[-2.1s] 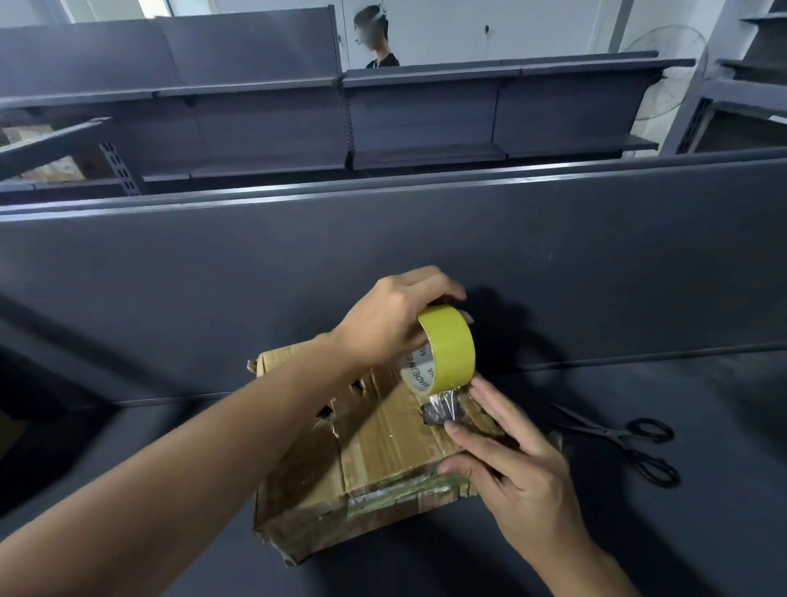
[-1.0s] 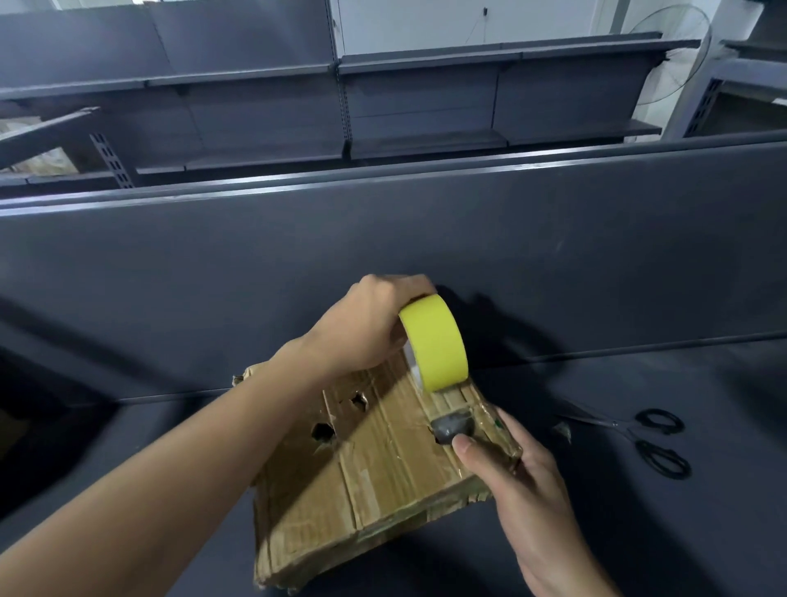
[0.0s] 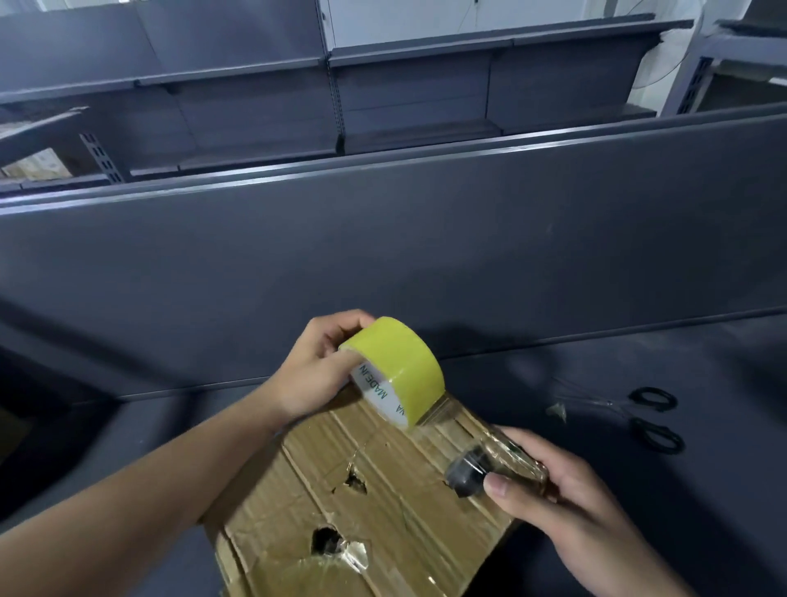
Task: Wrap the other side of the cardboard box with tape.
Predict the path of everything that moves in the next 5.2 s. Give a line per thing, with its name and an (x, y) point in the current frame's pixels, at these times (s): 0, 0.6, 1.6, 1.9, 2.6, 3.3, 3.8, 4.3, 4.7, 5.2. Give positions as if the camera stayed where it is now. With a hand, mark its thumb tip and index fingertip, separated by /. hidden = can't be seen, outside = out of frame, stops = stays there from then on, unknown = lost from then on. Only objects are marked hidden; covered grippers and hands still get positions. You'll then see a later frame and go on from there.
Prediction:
yellow tape roll: (393, 372) (416, 342) (335, 369) (323, 393) (347, 404) (343, 409) (424, 335) (479, 346) (352, 373) (295, 437)
worn cardboard box with holes: (363, 499) (476, 476) (484, 470) (483, 471) (479, 474) (486, 478) (458, 481) (508, 484) (501, 472) (495, 482)
left hand: (378, 350)/(386, 350) (401, 337)/(396, 332) (327, 373)/(363, 331) (321, 401)/(351, 357) (378, 468)/(383, 375) (379, 453)/(370, 357) (399, 345)/(389, 291) (437, 339)/(471, 258) (367, 372)/(407, 345) (264, 418)/(360, 385)
right hand: (483, 490)/(471, 427) (468, 382)/(504, 307) (440, 444)/(481, 334) (438, 444)/(477, 333) (389, 452)/(440, 353) (354, 426)/(365, 330) (481, 387)/(453, 314) (496, 429)/(517, 315) (487, 433)/(515, 318) (482, 443)/(506, 321)

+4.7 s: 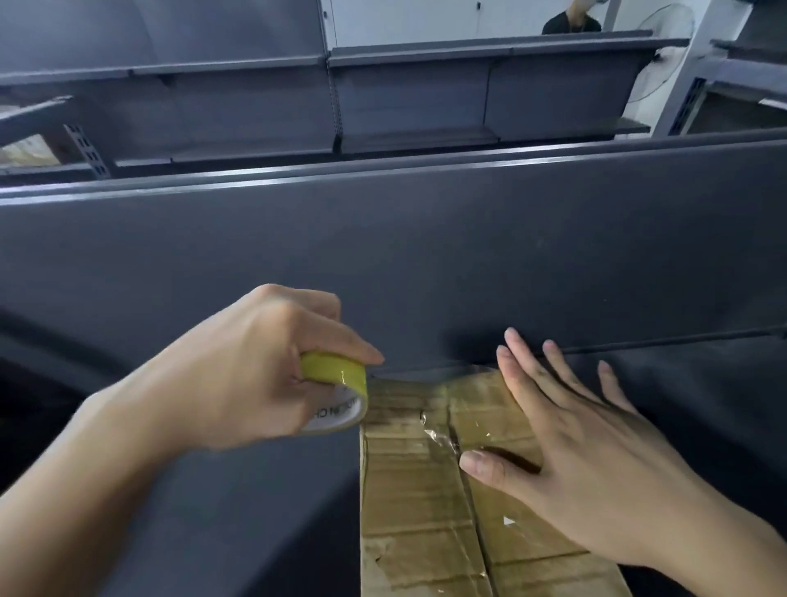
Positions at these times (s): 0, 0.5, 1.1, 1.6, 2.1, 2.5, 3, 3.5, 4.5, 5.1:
yellow tape roll: (330, 391) (269, 454) (318, 461) (326, 402) (441, 391) (431, 392) (281, 415) (296, 458) (306, 444) (369, 341)
worn cardboard box with holes: (480, 499) (473, 509) (466, 530) (421, 535) (456, 521) (448, 523) (451, 521) (451, 524) (436, 532) (442, 481)
left hand: (345, 391)/(389, 363) (238, 432)/(339, 401) (323, 464)/(356, 435) (289, 422)/(269, 338) (416, 385)/(428, 329) (401, 386)/(428, 316) (270, 414)/(326, 378) (313, 475)/(322, 411) (304, 452)/(333, 403) (353, 333)/(335, 271)
right hand: (466, 460)/(501, 336) (460, 471)/(492, 339) (317, 517)/(388, 365) (400, 417)/(381, 331) (453, 465)/(457, 368) (408, 469)/(461, 353) (413, 471)/(466, 346) (413, 463)/(446, 350) (300, 451)/(347, 353) (443, 374)/(404, 316)

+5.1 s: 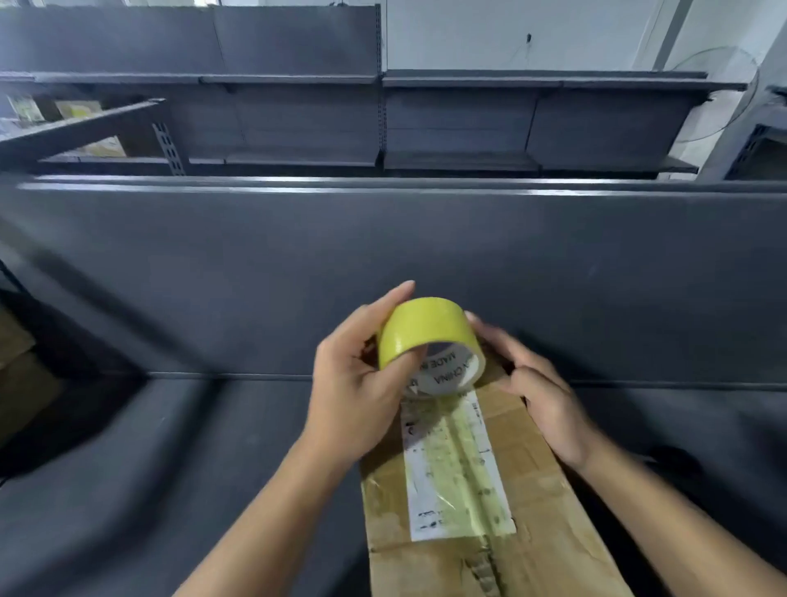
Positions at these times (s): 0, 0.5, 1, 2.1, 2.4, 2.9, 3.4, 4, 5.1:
yellow tape roll: (432, 347) (468, 350) (340, 420) (388, 388) (469, 366) (476, 385) (351, 416) (340, 448) (336, 453)
worn cardboard box with holes: (486, 492) (516, 496) (508, 485) (492, 498) (486, 515) (506, 524) (502, 522) (495, 521) (501, 520)
left hand: (416, 338)/(406, 279) (451, 344)/(472, 295) (331, 403)/(379, 372) (367, 416)/(347, 349) (461, 371)/(442, 316) (450, 370)/(476, 308) (338, 395)/(397, 382) (360, 460)/(374, 421) (353, 458)/(359, 389)
right hand: (494, 388)/(459, 328) (466, 428)/(483, 340) (463, 433)/(495, 330) (442, 402)/(430, 321) (519, 421)/(488, 356) (512, 455)/(518, 371) (509, 469)/(516, 374) (464, 465)/(509, 387) (351, 507)/(360, 394)

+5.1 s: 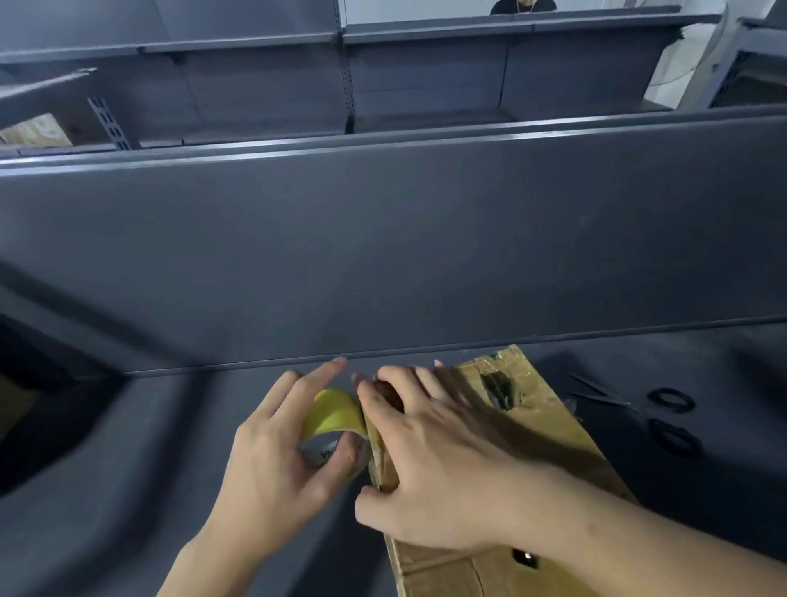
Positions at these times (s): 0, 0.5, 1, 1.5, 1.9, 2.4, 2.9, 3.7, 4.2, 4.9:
yellow tape roll: (333, 433) (325, 439) (350, 352) (569, 302) (550, 305) (431, 333) (318, 387) (343, 414) (350, 414) (351, 415)
worn cardboard box with holes: (510, 480) (507, 488) (462, 482) (537, 451) (526, 458) (518, 450) (503, 459) (497, 456) (503, 471) (512, 468)
left hand: (352, 437)/(350, 365) (321, 447)/(312, 373) (328, 359)/(306, 324) (543, 314)/(539, 230) (533, 290)/(542, 218) (439, 318)/(476, 297) (324, 366)/(411, 321) (390, 471)/(382, 365) (400, 460)/(377, 388) (404, 459)/(377, 376)
right hand: (355, 487)/(352, 370) (349, 464)/(357, 396) (391, 385)/(373, 336) (541, 351)/(537, 355) (542, 363)/(542, 334) (551, 365)/(522, 302) (536, 373)/(503, 316) (480, 412)/(509, 302) (413, 466)/(450, 327) (416, 448)/(423, 345)

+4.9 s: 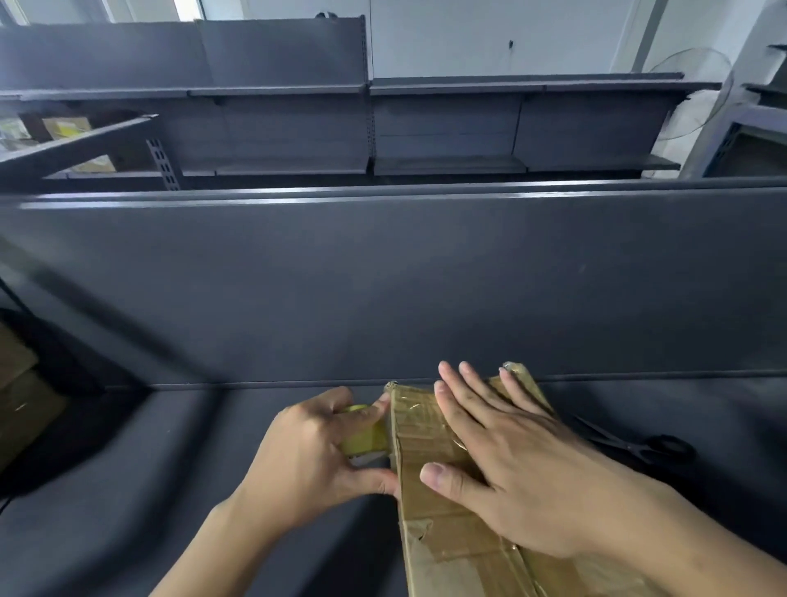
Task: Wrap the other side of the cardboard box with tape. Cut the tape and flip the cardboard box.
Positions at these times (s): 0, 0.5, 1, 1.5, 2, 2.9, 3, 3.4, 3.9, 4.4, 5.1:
yellow tape roll: (363, 434) (368, 450) (378, 482) (403, 481) (423, 496) (446, 499) (439, 495) (438, 475) (438, 478) (436, 480) (430, 489)
worn cardboard box with holes: (510, 499) (516, 510) (544, 472) (538, 461) (527, 433) (499, 398) (495, 398) (492, 391) stops
black-handled scissors: (642, 453) (642, 453) (642, 453) (642, 453) (642, 453) (642, 453) (642, 453) (642, 453) (649, 456) (653, 447) (627, 512)
left hand: (409, 478)/(387, 400) (408, 476)/(402, 413) (397, 479)/(386, 442) (429, 467)/(396, 466) (447, 477)/(433, 386) (471, 544)/(453, 501) (474, 496)/(445, 462) (458, 458)/(449, 445) (459, 462)/(445, 451) (457, 460)/(445, 454) (451, 472)/(442, 458)
right hand: (421, 467)/(431, 375) (381, 496)/(375, 382) (438, 483)/(382, 379) (392, 405)/(426, 343) (407, 416)/(421, 358) (418, 441)/(440, 387) (417, 441)/(437, 389) (644, 352)/(660, 370) (663, 485)/(668, 462) (662, 463)/(680, 476) outside/(649, 558)

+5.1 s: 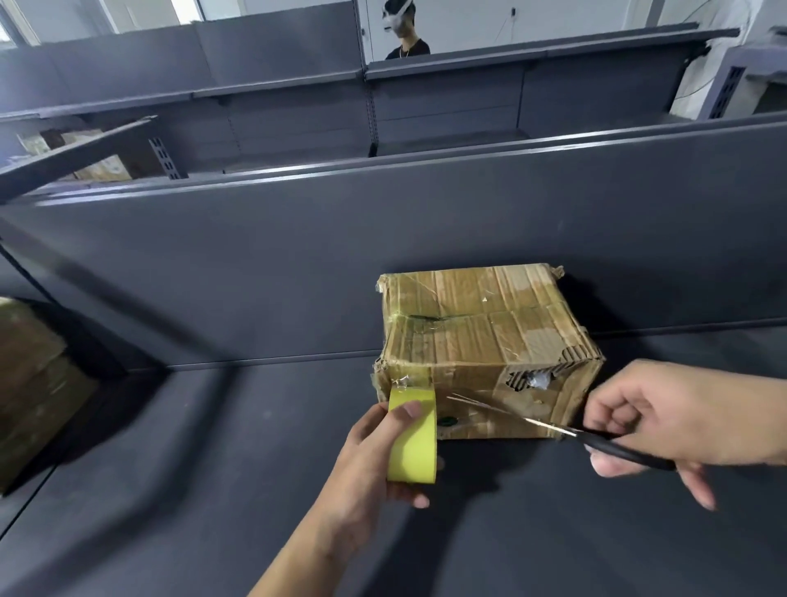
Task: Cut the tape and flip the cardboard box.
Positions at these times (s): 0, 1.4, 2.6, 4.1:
yellow tape roll: (412, 434) (389, 424) (404, 430) (416, 455)
black-handled scissors: (580, 436) (474, 374) (475, 383) (542, 215)
left hand: (424, 414)/(427, 410) (412, 405)/(415, 395) (423, 428)/(418, 401) (424, 373)/(413, 313)
right hand: (596, 501)/(608, 479) (512, 405)/(532, 408) (495, 416)/(543, 407) (544, 260)/(557, 247)

